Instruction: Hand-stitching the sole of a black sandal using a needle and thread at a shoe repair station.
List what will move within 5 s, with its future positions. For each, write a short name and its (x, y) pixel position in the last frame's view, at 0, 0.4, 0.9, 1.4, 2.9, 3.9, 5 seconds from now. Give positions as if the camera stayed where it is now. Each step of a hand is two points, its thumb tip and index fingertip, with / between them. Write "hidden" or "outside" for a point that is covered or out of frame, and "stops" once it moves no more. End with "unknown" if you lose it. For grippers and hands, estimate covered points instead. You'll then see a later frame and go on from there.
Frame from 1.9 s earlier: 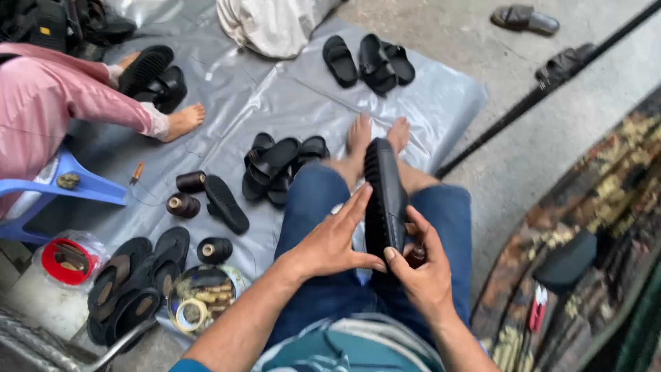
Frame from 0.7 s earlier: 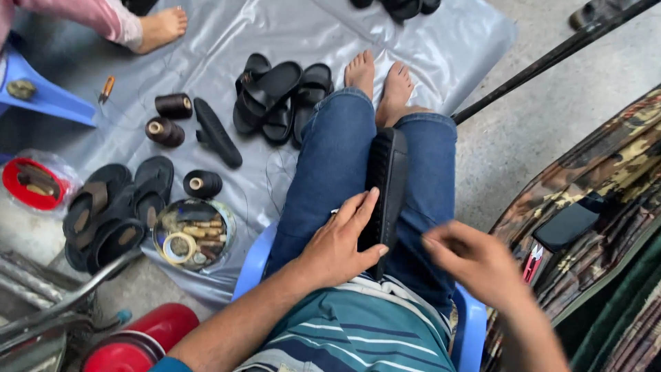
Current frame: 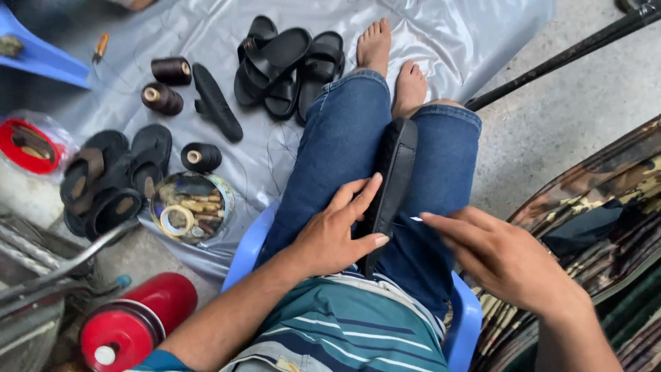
stitching awl needle: (418, 219) (392, 215) (392, 215) hidden (396, 217) hidden (415, 225)
left hand: (381, 240)/(377, 175) (382, 249)/(379, 196) (380, 245)/(380, 195) (377, 239)/(385, 198) (368, 221)/(377, 203) (386, 234)/(391, 227) (356, 229)/(360, 224)
right hand: (452, 246)/(422, 216) (421, 235)/(396, 213) (423, 234)/(396, 212) (421, 240)/(400, 215) (409, 234)/(396, 212) (403, 240)/(398, 228) (410, 226)/(407, 219)

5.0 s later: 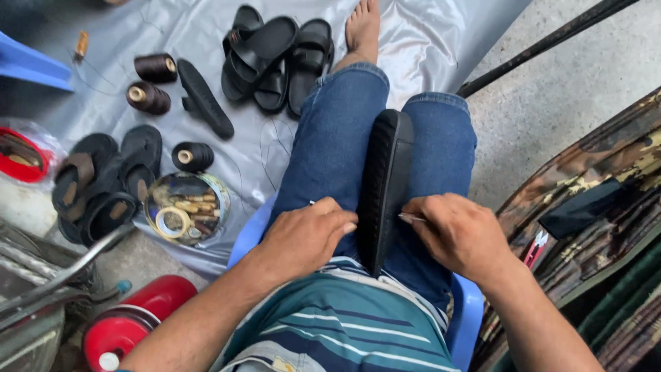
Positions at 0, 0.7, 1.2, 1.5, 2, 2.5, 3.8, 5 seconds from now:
stitching awl needle: (412, 217) (418, 220) (397, 206) (397, 207) (390, 206) (383, 205) hidden hidden
left hand: (352, 224)/(356, 218) (353, 230)/(371, 201) (387, 236)/(380, 207) (385, 231)/(377, 208) (386, 228)/(380, 212) (376, 228)/(370, 212) (359, 218)/(400, 198) (375, 240)/(387, 230)
right hand: (407, 218)/(404, 212) (408, 230)/(404, 213) (428, 223)/(399, 202) (428, 224)/(397, 204) (420, 227)/(399, 201) (404, 216)/(385, 202) (434, 243)/(403, 208) (610, 148)/(624, 143)

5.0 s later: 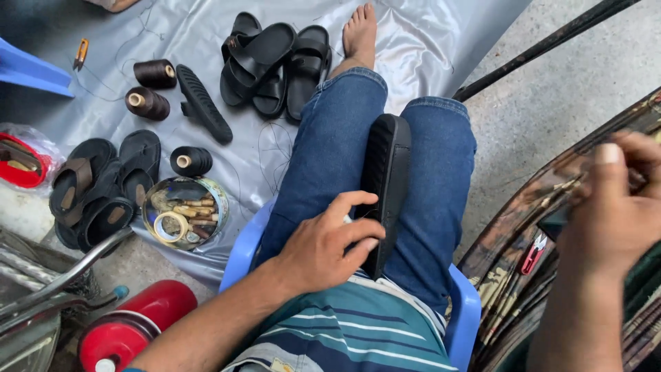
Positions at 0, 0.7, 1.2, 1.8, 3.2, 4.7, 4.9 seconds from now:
stitching awl needle: hidden (422, 211) (394, 206) (392, 204) (390, 204) (411, 208) (414, 205)
thin dark thread: hidden hidden hidden hidden (356, 216) (398, 227) (365, 206)
left hand: (371, 242)/(383, 232) (367, 223)/(379, 200) (306, 168)/(290, 148) (382, 229)/(373, 206) (332, 224)/(337, 225) (384, 236)/(389, 234) (375, 242)/(381, 240)
right hand: (601, 150)/(615, 145) (407, 201)/(402, 197) (425, 222)/(396, 200) (425, 218)/(394, 200) (406, 214)/(392, 198) (411, 217)/(415, 215) (426, 223)/(420, 227)

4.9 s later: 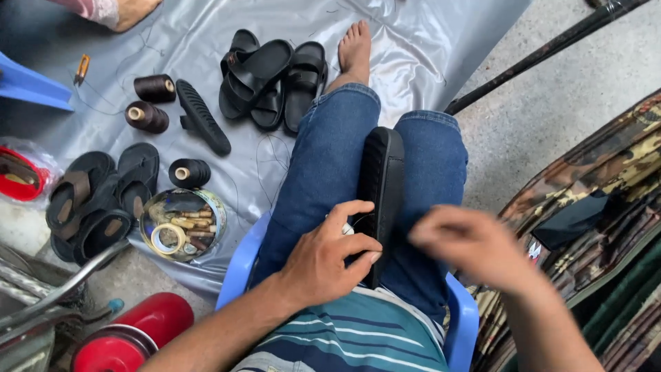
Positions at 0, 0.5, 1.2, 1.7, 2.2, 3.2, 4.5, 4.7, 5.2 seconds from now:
stitching awl needle: (411, 215) (418, 207) (403, 210) (392, 213) (392, 208) (391, 206) (414, 212) stops
thin dark thread: (362, 217) hidden hidden hidden hidden hidden (411, 221) (403, 223) (452, 199)
left hand: (373, 252)/(378, 250) (360, 238)/(373, 243) (338, 227)/(353, 205) (375, 234)/(370, 207) (378, 233)/(374, 212) (373, 227)/(378, 215) (398, 228)/(399, 218) (393, 225)/(396, 218) (374, 242)/(382, 238)
right hand: (423, 233)/(417, 237) (407, 214)/(407, 205) (458, 228)/(446, 215) (425, 228)/(397, 208) (421, 222)/(392, 205) (401, 213)/(396, 206) (452, 245)/(423, 207) (406, 231)/(403, 228) (486, 203)/(482, 196)

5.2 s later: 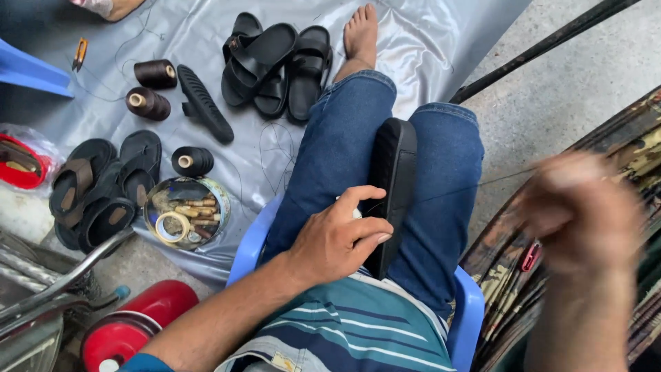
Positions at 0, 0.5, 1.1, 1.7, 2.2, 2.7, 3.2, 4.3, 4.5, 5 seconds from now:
stitching awl needle: (426, 200) (425, 197) (427, 204) (398, 197) (398, 197) (390, 196) (398, 195) (448, 215) (441, 210) (432, 201)
thin dark thread: (460, 189) hidden hidden hidden hidden hidden hidden (422, 201) (408, 204) (464, 185)
left hand: (383, 233)/(391, 229) (358, 236)/(372, 249) (347, 211)/(364, 190) (388, 218)/(380, 199) (387, 218)/(380, 201) (381, 218)/(377, 204) (331, 220)/(336, 223) (408, 209)/(412, 198) (396, 202)/(403, 196) (379, 229)/(388, 222)
right hand: (494, 193)/(490, 185) (413, 199)/(408, 193) (415, 219)/(411, 206) (433, 214)/(401, 193) (428, 218)/(397, 192) (411, 204)/(393, 195) (413, 208)/(401, 190) (451, 242)/(439, 174) (417, 212)/(412, 212) (588, 170)/(570, 178)

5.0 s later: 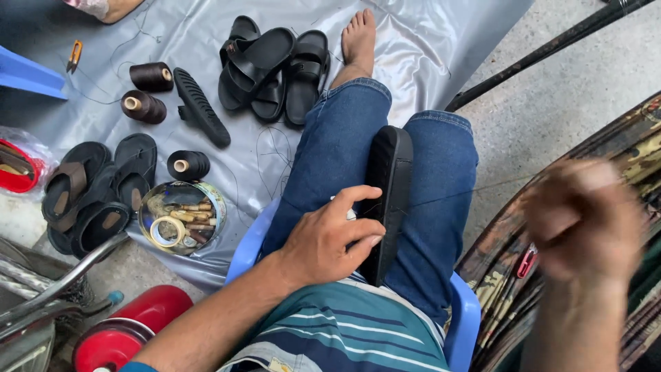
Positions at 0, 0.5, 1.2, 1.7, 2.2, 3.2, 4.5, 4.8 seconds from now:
stitching awl needle: (428, 210) (420, 201) (418, 203) (396, 198) (396, 197) (397, 197) (434, 206) (408, 210)
thin dark thread: (460, 193) hidden hidden hidden hidden hidden (408, 201) hidden
left hand: (374, 237)/(383, 230) (362, 269)/(373, 276) (295, 165)/(312, 185) (387, 224)/(377, 195) (386, 221)/(382, 202) (343, 220)/(348, 214) (400, 203)/(404, 198) (386, 229)/(391, 221)
right hand: (584, 181)/(566, 187) (408, 201)/(407, 196) (418, 224)/(416, 190) (428, 213)/(398, 193) (419, 218)/(397, 191) (409, 212)/(401, 194) (414, 207)/(406, 194) (410, 222)/(419, 216)

